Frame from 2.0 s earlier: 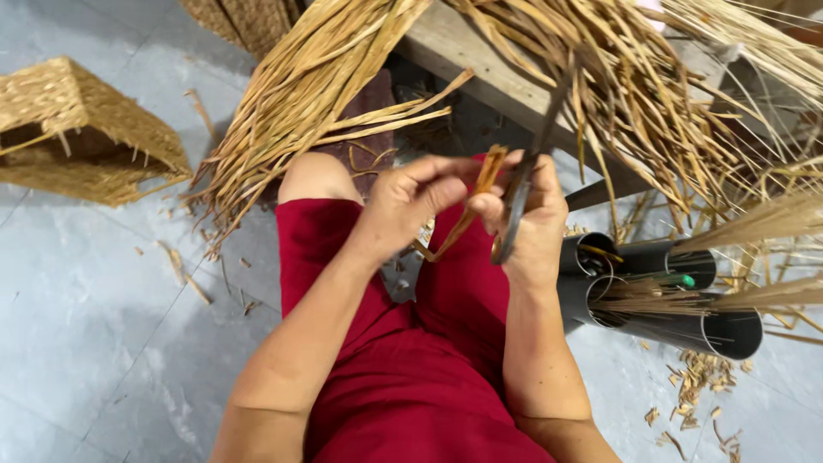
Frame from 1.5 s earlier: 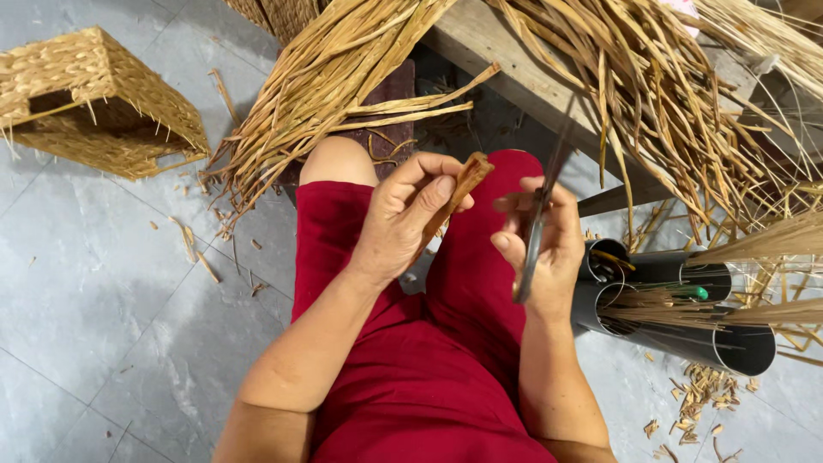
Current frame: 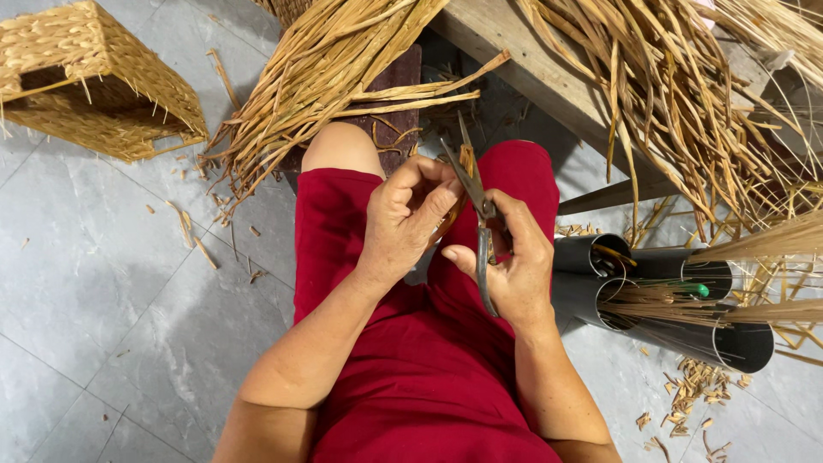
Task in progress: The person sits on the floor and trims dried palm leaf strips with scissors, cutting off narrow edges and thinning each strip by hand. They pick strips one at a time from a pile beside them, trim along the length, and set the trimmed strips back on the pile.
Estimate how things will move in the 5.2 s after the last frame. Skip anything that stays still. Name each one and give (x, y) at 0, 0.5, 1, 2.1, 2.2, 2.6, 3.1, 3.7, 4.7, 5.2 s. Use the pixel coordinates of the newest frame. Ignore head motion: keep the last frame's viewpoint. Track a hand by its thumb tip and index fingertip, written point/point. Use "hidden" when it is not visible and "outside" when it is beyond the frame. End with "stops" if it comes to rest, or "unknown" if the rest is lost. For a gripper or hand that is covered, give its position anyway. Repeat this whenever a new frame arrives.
large metal scissors: (485, 208) (502, 200) (717, 254) (565, 218) (529, 191) (527, 189) (455, 231) hidden (592, 133) (605, 139)
dried leaf strip with thin brown tail: (444, 224) (447, 217) (659, 242) (410, 251) (412, 252) (414, 251) (373, 218) hidden hidden hidden
long tan dried leaf strip: (399, 107) (399, 107) (399, 107) (399, 107) (399, 107) (399, 107) (399, 107) (399, 107) (411, 119) (438, 130)
left hand: (455, 189)/(453, 185) (463, 186)/(461, 184) (491, 230)/(521, 247) (403, 207)/(406, 189) (405, 216)/(409, 199) (401, 219)/(404, 203) (303, 157)/(325, 159) (362, 163)/(372, 154) (404, 119)/(399, 101) (442, 123)/(443, 120)
right hand: (440, 253)/(489, 195) (461, 232)/(486, 196) (691, 239)/(738, 216) (531, 253)/(557, 188) (508, 240)/(528, 177) (507, 230)/(515, 185) (471, 255)/(474, 218) outside (565, 137)/(569, 121) (557, 140)/(573, 128)

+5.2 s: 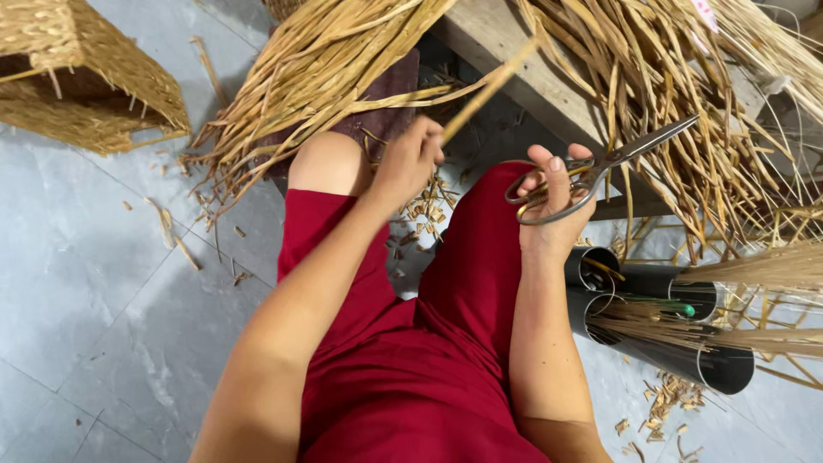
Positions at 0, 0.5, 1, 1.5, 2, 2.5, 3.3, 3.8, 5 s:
large metal scissors: (604, 162) (563, 180) (505, 234) (481, 243) (485, 242) (475, 233) (468, 277) (518, 220) outside
long tan dried leaf strip: (435, 141) (449, 243) (441, 273) (436, 288) (439, 297) (390, 286) (371, 242) (362, 261) hidden
left hand: (439, 134)/(440, 130) (440, 229)/(444, 222) (455, 226)/(454, 210) (456, 233)/(451, 227) (468, 234)/(459, 228) (366, 277)/(384, 257) (414, 149)/(434, 140) (430, 210)/(444, 194) unknown
right hand: (557, 160)/(573, 147) (492, 203)/(525, 173) (454, 279)/(497, 213) (437, 291)/(482, 225) (448, 282)/(479, 231) (454, 259)/(447, 235) (437, 293)/(446, 248) (488, 262)/(503, 219) outside

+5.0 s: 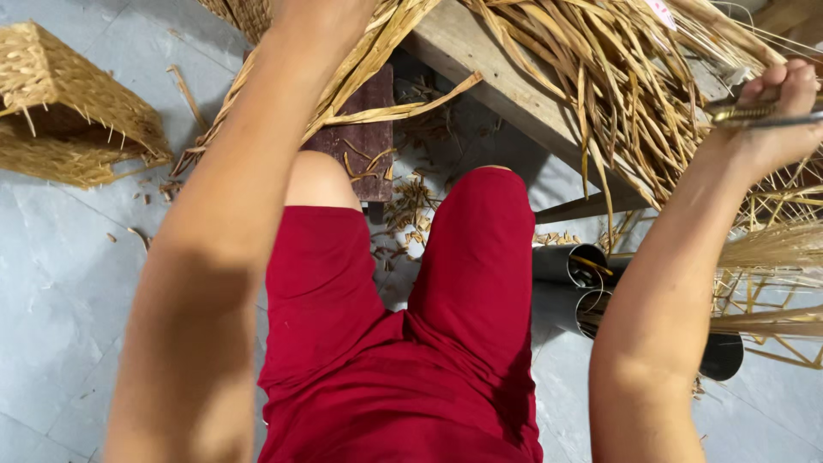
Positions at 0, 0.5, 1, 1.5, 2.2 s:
large metal scissors: (791, 118) (743, 162) (619, 136) (503, 114) (517, 110)
dried leaf strip with curved tip: (383, 113) (389, 115) (378, 133) (370, 123) (446, 159)
right hand: (811, 69)/(802, 69) (737, 141)/(735, 143) (591, 123)/(597, 125) (474, 119)/(488, 114) (499, 110)/(496, 111)

